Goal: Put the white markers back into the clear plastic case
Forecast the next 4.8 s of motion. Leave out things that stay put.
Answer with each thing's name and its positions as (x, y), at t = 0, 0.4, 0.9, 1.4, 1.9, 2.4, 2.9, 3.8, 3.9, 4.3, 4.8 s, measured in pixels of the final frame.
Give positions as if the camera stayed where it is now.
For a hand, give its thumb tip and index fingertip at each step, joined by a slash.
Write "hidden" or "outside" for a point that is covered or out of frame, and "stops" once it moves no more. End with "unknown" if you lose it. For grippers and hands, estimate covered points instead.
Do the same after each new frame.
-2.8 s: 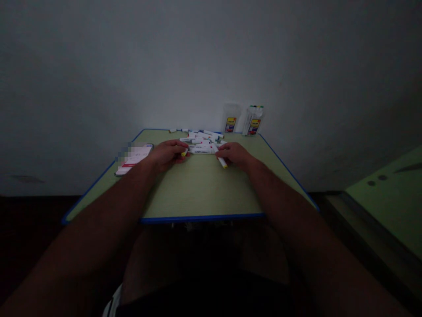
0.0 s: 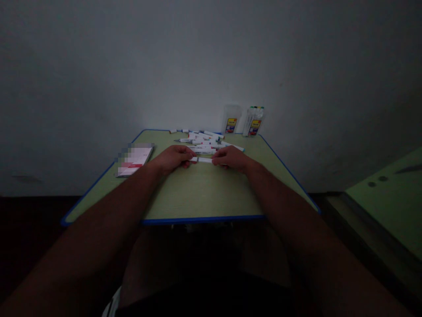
white marker with yellow end: (212, 161) (212, 161) (212, 155) (209, 153) (211, 153) (212, 154) (212, 151) (212, 152) (212, 151) (210, 149) (208, 147)
white marker cap with yellow end: (193, 159) (194, 160) (191, 157) (189, 157) (190, 158) (191, 158) (193, 154) (195, 154) (195, 154) (193, 152) (192, 150)
right hand: (212, 162)/(212, 162) (211, 162)/(211, 161) (214, 160)/(212, 152) (212, 159)/(208, 151) (214, 155)/(212, 150) (216, 156)/(212, 152) (215, 154)/(215, 153) (215, 154)/(215, 154) (214, 154)/(215, 153) (215, 151)/(216, 146) (213, 152)/(214, 146)

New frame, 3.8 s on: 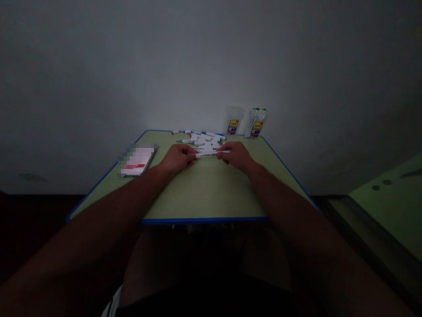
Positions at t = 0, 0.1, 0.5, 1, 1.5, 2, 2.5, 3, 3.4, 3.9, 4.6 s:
white marker with yellow end: (214, 153) (214, 152) (212, 150) (210, 148) (211, 149) (212, 149) (217, 144) (226, 141) (238, 133) (264, 111) (272, 99)
white marker cap with yellow end: (196, 155) (197, 155) (195, 152) (194, 151) (192, 150) (194, 149) (198, 146) (209, 148) (223, 139) (247, 122) (262, 109)
left hand: (196, 157)/(197, 157) (196, 156)/(196, 156) (194, 154)/(196, 152) (192, 153)/(195, 151) (195, 154)/(196, 146) (196, 153)/(197, 146) (194, 155)/(195, 144) (197, 163)/(197, 151) (194, 163)/(194, 149) stops
right hand: (216, 155)/(217, 155) (216, 155)/(217, 154) (217, 152)/(218, 148) (215, 153)/(216, 147) (222, 153)/(220, 150) (222, 150)/(222, 148) (228, 141)/(231, 140) (236, 137)/(239, 134) (247, 129)/(249, 127) (275, 102)/(278, 99) (278, 90)/(280, 87)

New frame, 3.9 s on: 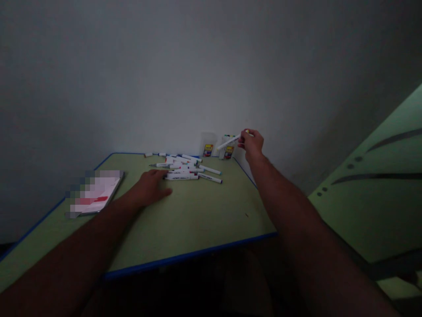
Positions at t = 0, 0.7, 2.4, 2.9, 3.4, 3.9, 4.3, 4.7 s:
white marker with yellow end: (234, 139) (240, 129) hidden hidden hidden hidden hidden hidden
white marker cap with yellow end: (221, 147) (232, 136) hidden hidden hidden hidden hidden hidden
left hand: (170, 189)/(168, 172) (169, 190)/(167, 173) (169, 191)/(167, 173) (169, 184)/(166, 169) (151, 175)/(153, 163) (143, 168)/(146, 161) (140, 168)/(147, 163) (146, 173)/(149, 167)
right hand: (242, 132)/(244, 131) (243, 123)/(245, 120) unknown

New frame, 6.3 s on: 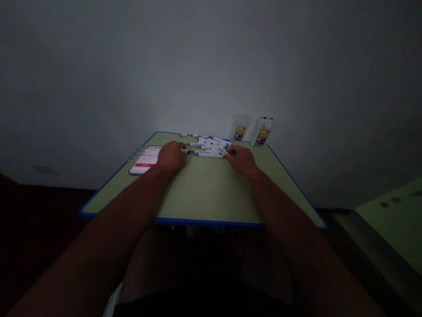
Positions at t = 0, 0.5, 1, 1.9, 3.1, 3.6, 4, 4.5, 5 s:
white marker with purple end: (227, 153) (228, 152) (228, 153) (228, 155) (228, 159) stops
white marker cap with purple end: (185, 151) (187, 155) (188, 156) (193, 151) (195, 151) (196, 153) (197, 158) (199, 158) (197, 154)
left hand: (184, 153)/(185, 148) (184, 155)/(185, 153) (186, 158)/(188, 155) (193, 155)/(193, 151) (196, 155)/(195, 152) (197, 155)/(196, 152) (198, 154)/(197, 154) (198, 154)/(195, 152) (197, 153)/(192, 151)

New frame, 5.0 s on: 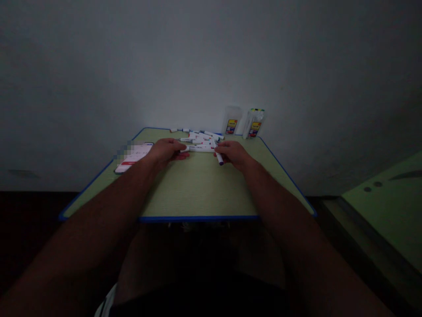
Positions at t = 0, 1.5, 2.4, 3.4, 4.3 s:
right hand: (214, 150)/(215, 148) (214, 150)/(215, 148) (213, 150)/(214, 149) (213, 151)/(213, 151) (213, 155)/(214, 157)

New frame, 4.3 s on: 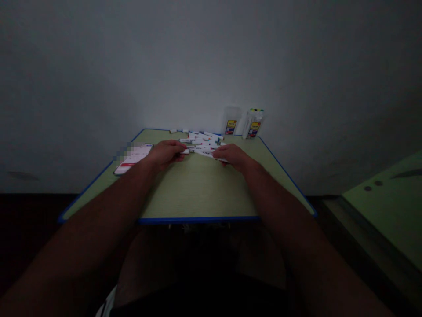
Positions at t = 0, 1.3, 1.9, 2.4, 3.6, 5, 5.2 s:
left hand: (185, 150)/(186, 148) (192, 155)/(193, 153) (192, 156)/(193, 153) (190, 153)/(190, 152) (189, 148)/(190, 149) (190, 157)/(191, 152) (191, 157)/(190, 153)
right hand: (212, 155)/(213, 157) (209, 159)/(208, 160) (209, 159)/(208, 158) (210, 154)/(211, 151) (214, 154)/(212, 149) (214, 154)/(212, 151) (214, 154)/(213, 152)

